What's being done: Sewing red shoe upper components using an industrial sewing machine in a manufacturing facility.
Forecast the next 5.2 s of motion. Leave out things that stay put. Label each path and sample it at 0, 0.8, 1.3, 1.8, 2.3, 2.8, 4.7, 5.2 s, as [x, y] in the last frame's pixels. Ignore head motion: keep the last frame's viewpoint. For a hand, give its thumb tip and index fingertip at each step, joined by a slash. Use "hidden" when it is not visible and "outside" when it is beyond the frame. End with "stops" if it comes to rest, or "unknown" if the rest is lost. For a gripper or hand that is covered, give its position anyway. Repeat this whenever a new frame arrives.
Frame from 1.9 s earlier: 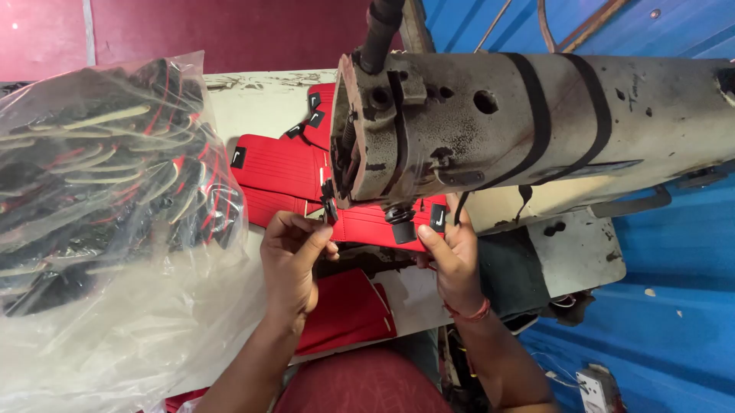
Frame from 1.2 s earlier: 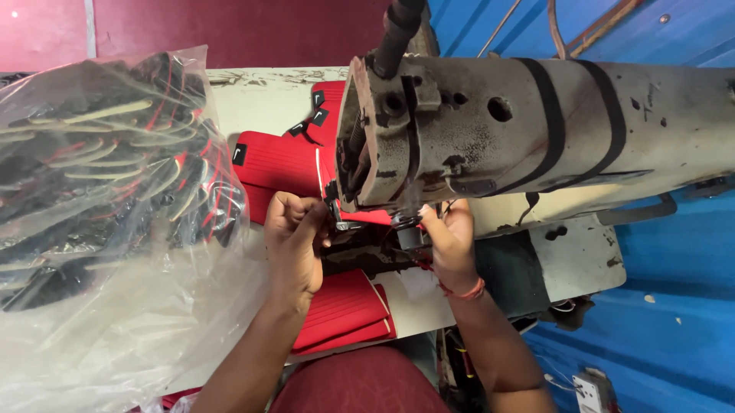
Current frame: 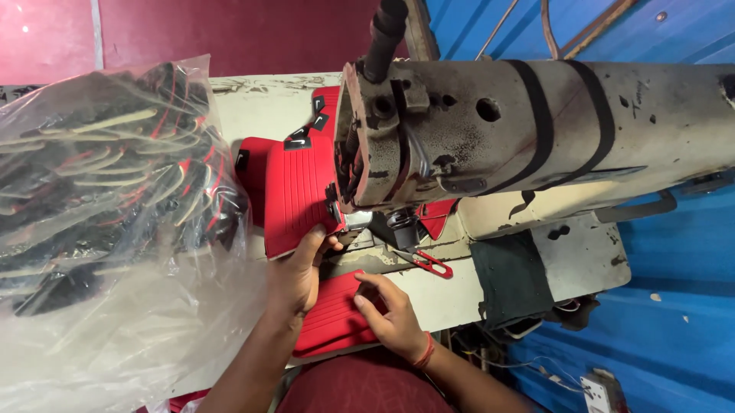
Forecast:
red ribbed shoe tongue with black label: [301, 197] [302, 209] [290, 197] [276, 228] [289, 256] [294, 251] [273, 212] [283, 155]
left hand: [320, 228]/[320, 213] [280, 228]/[304, 226] [281, 215]/[289, 195] [289, 244]/[286, 211] [311, 267]/[305, 247] [318, 259]/[301, 235] [311, 217]/[305, 204] [312, 180]/[307, 164]
right hand: [360, 300]/[357, 277] [353, 305]/[351, 288] stops

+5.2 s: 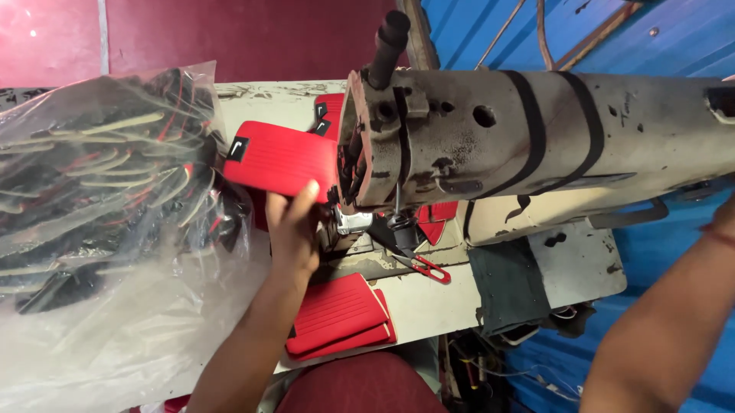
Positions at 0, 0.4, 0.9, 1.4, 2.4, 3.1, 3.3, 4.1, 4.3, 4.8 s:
red ribbed shoe tongue with black label: [283, 162] [290, 178] [311, 157] stops
red ribbed shoe tongue with black label: [335, 312] [335, 312] [326, 312] [355, 301] [268, 212] [268, 202] [272, 203] stops
left hand: [311, 186]/[306, 172] [297, 202]/[294, 205] [375, 378]/[368, 358] [377, 378]/[368, 338] [306, 220]/[306, 209] [303, 206]/[298, 197] [308, 235]/[310, 219] [310, 191]/[302, 171] [310, 194]/[314, 179] [324, 192]/[325, 174]

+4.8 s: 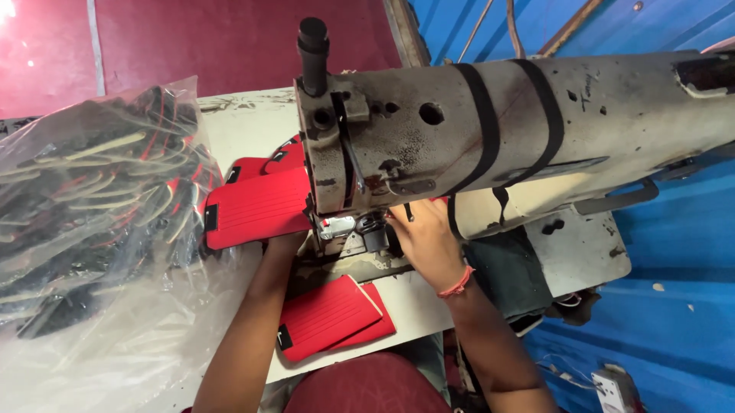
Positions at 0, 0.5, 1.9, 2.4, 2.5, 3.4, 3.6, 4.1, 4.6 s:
red ribbed shoe tongue with black label: [260, 208] [258, 206] [321, 280] [303, 294] [305, 294] [318, 288] [319, 286] [319, 283] [368, 251]
left hand: [313, 195]/[312, 177] [314, 189]/[319, 176] [246, 268]/[250, 230] [286, 252]/[294, 240] [286, 254]/[292, 240] [284, 237]/[294, 225] [288, 236]/[300, 224] [288, 233]/[301, 221] [323, 265]/[315, 247]
right hand: [389, 220]/[390, 211] [363, 222]/[361, 218] [351, 306]/[347, 263] [328, 318]/[331, 270] [334, 313]/[334, 266] [350, 295]/[342, 256] [351, 290]/[342, 253] [352, 286]/[342, 250] [414, 249]/[417, 214]

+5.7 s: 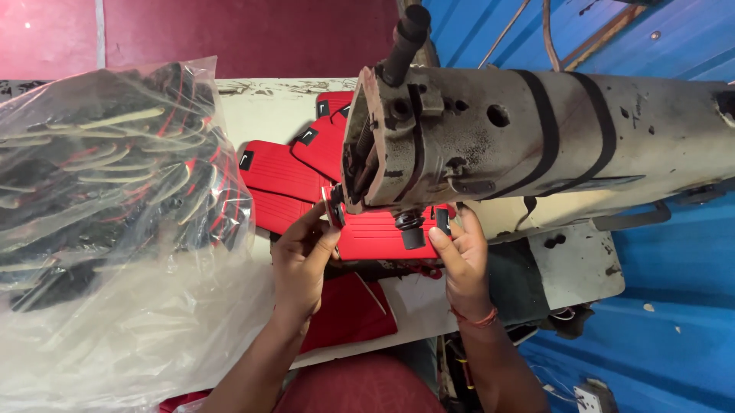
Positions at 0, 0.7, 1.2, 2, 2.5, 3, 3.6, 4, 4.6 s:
red ribbed shoe tongue with black label: [385, 233] [374, 216] [367, 211] [364, 209] [309, 198] [305, 197] [297, 206] [293, 248] [295, 242]
left hand: [336, 232]/[329, 203] [330, 200]/[322, 170] [326, 197]/[321, 169] [331, 189]/[340, 180] [323, 237]/[316, 223] [320, 230]/[317, 222] [288, 220]/[302, 198] [316, 267]/[311, 246] [316, 256]/[304, 231]
right hand: [435, 231]/[440, 201] [433, 214]/[441, 209] [429, 205]/[428, 186] [427, 201]/[419, 185] [374, 280]/[376, 255] [360, 303]/[359, 288] stops

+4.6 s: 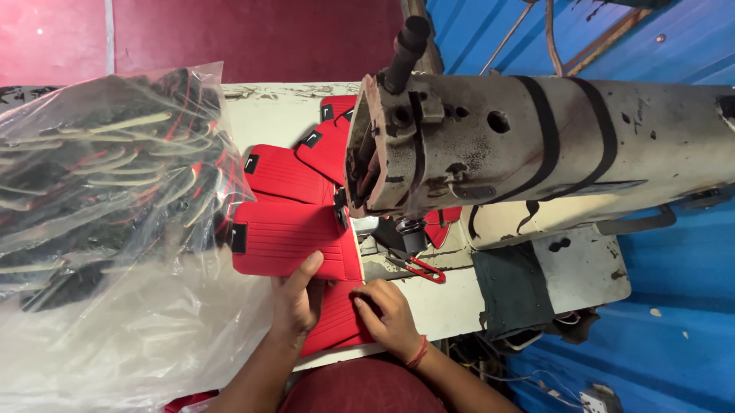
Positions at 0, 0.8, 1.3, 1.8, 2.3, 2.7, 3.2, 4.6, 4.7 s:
red ribbed shoe tongue with black label: [295, 241] [288, 211] [285, 200] [286, 201] [283, 197] [282, 196] [295, 280] [396, 243] [397, 240]
left hand: [316, 255]/[304, 230] [311, 226]/[296, 205] [309, 210]/[292, 189] [290, 213]/[278, 191] [275, 211]/[267, 189] [229, 206]/[248, 177] [203, 285]/[236, 256] [341, 249]/[340, 234] [340, 246]/[337, 231]
right hand: [359, 301]/[356, 291] [358, 299]/[356, 292] [359, 298]/[355, 290] [358, 299]/[356, 291] [360, 299]/[356, 290] [360, 298]/[357, 290] [397, 315]/[388, 297] [440, 257]/[455, 217] [439, 252]/[454, 213]

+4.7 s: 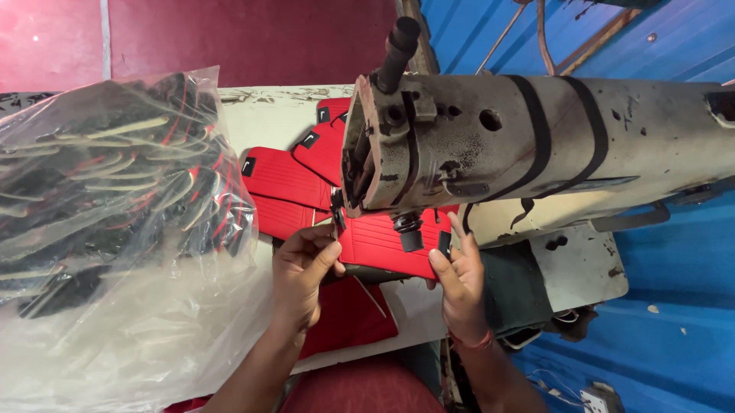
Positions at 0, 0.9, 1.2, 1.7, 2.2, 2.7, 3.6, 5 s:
red ribbed shoe tongue with black label: [393, 242] [373, 220] [370, 214] [366, 208] [313, 191] [302, 197] [304, 192] [302, 248]
left hand: [337, 248]/[334, 233] [327, 213]/[313, 212] [325, 209]/[311, 208] [330, 192]/[337, 189] [322, 234]/[323, 224] [324, 232]/[317, 221] [288, 204]/[300, 188] [318, 259]/[310, 241]
right hand: [435, 253]/[450, 215] [429, 220]/[433, 194] [427, 210]/[426, 208] [428, 206]/[434, 195] [371, 290]/[373, 261] [358, 298]/[356, 284] [356, 299]/[354, 290] [355, 300]/[351, 290]

